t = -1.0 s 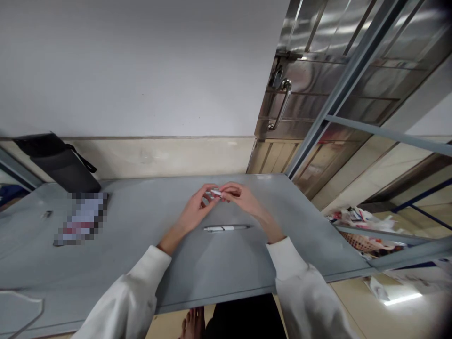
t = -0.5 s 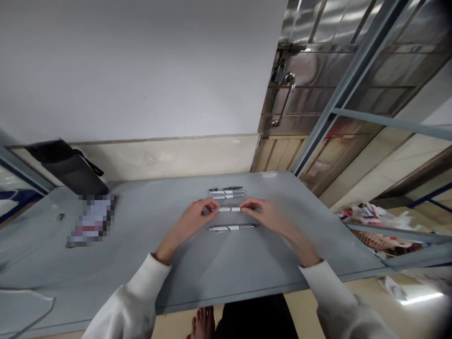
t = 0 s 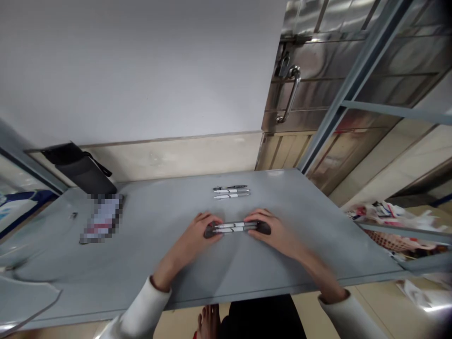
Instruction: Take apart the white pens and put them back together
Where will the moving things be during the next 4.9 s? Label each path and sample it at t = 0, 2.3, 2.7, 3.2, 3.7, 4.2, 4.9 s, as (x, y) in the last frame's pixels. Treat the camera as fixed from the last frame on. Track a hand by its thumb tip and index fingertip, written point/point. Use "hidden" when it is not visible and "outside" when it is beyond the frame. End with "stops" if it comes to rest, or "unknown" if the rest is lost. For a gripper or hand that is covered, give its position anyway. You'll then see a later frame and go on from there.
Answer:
right hand: (250, 229)/(245, 223) (272, 221)/(268, 229) (246, 183)/(242, 184) (243, 195)/(240, 195) (245, 192)/(241, 192) (246, 190)/(244, 198) (243, 191)/(246, 202)

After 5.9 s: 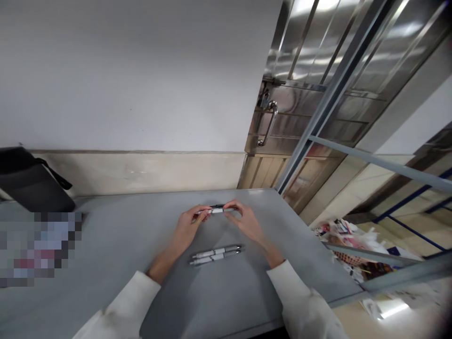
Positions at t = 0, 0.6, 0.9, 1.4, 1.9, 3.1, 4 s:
white pen: (216, 211) (214, 212) (215, 214) (215, 212) (215, 211) (207, 211) (204, 211)
right hand: (225, 212)/(223, 209) (222, 212)/(221, 211) (225, 210)/(223, 213) (223, 213)/(221, 209) (223, 211)/(222, 209) (234, 201)/(231, 202) (237, 200)/(231, 203)

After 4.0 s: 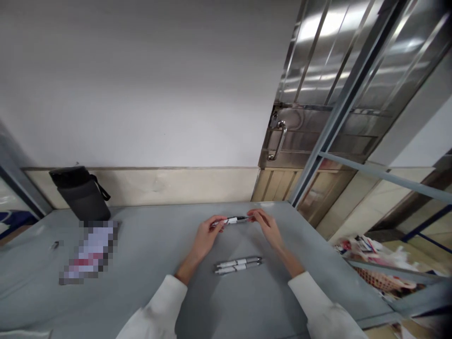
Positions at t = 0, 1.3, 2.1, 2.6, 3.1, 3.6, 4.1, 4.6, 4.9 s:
white pen: (228, 221) (219, 215) (223, 218) stops
thin black pen refill: (242, 218) (247, 209) (240, 205) (249, 203) (247, 211) (254, 211) (255, 211) (255, 216) (252, 212)
left hand: (226, 221)/(229, 219) (218, 216)/(220, 214) (221, 218)/(224, 217) stops
right hand: (255, 211)/(249, 215) (257, 206)/(253, 215) (248, 203)/(250, 207) (258, 198)/(260, 207) (256, 206)/(257, 219) (266, 204)/(265, 220) (268, 207)/(266, 221) (267, 210)/(266, 224) (264, 212)/(262, 222)

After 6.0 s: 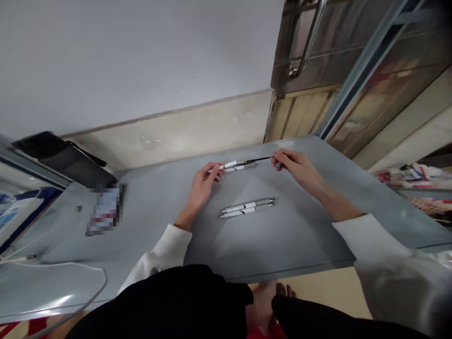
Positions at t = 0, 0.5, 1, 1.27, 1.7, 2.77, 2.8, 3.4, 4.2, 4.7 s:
thin black pen refill: (259, 159) (259, 160) (257, 161) (257, 160) (253, 162) (249, 166) (249, 166) (250, 168) hidden hidden
left hand: (220, 165)/(225, 167) (221, 166)/(226, 167) (223, 166)/(229, 168) (223, 166)/(228, 168) (224, 166)/(228, 168) (226, 169)/(232, 169) (226, 169)/(232, 168) (229, 172)/(232, 168) (226, 170)/(230, 167) (225, 168)/(230, 167)
right hand: (273, 151)/(275, 165) (272, 152)/(274, 165) (271, 154)/(272, 165) (269, 151)/(270, 164) (265, 155)/(267, 167) (258, 164)/(257, 168) (258, 164)/(257, 168) (257, 161)/(257, 174) (268, 152)/(265, 155) (267, 153)/(264, 156)

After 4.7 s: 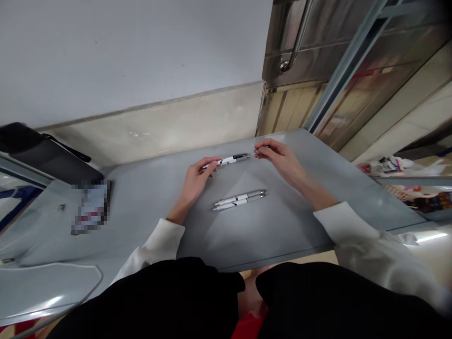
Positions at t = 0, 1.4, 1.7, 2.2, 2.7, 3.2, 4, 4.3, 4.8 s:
white pen: (222, 162) (227, 161) (228, 162) (228, 163) (228, 161) (228, 162) (230, 164) stops
translucent gray pen grip section: (254, 153) (242, 158) hidden hidden hidden hidden hidden hidden hidden
left hand: (217, 162)/(222, 160) (220, 163)/(224, 160) (220, 163)/(224, 160) (221, 164)/(225, 162) (220, 164)/(224, 162) (220, 164)/(224, 162) (223, 166)/(226, 163) stops
right hand: (258, 146)/(255, 149) (241, 156)/(241, 157) (241, 158)/(240, 158) (240, 151)/(239, 160) (242, 153)/(238, 157) (244, 152)/(240, 158) stops

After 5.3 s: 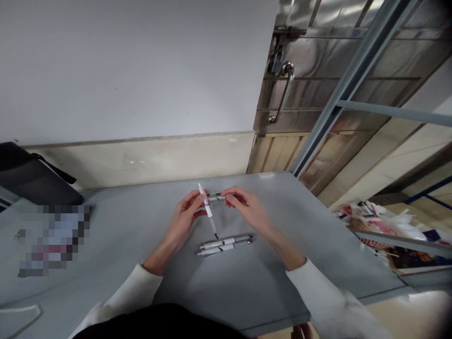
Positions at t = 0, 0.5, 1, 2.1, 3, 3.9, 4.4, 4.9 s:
white pen: (208, 209) (206, 205) (254, 187) (249, 190) (248, 191) (250, 190) (248, 187) (215, 206)
left hand: (204, 195)/(208, 194) (207, 197)/(207, 205) (200, 193)/(205, 203) (206, 198)/(202, 208) (205, 211)/(193, 214) (206, 210)/(193, 214) (209, 208)/(197, 213) (215, 205)/(214, 202)
right hand: (225, 195)/(220, 198) (215, 185)/(212, 190) (269, 160)/(268, 174) (265, 171)/(268, 179) (264, 169)/(266, 176) (266, 169)/(268, 175) (259, 170)/(260, 172) (217, 205)/(218, 206)

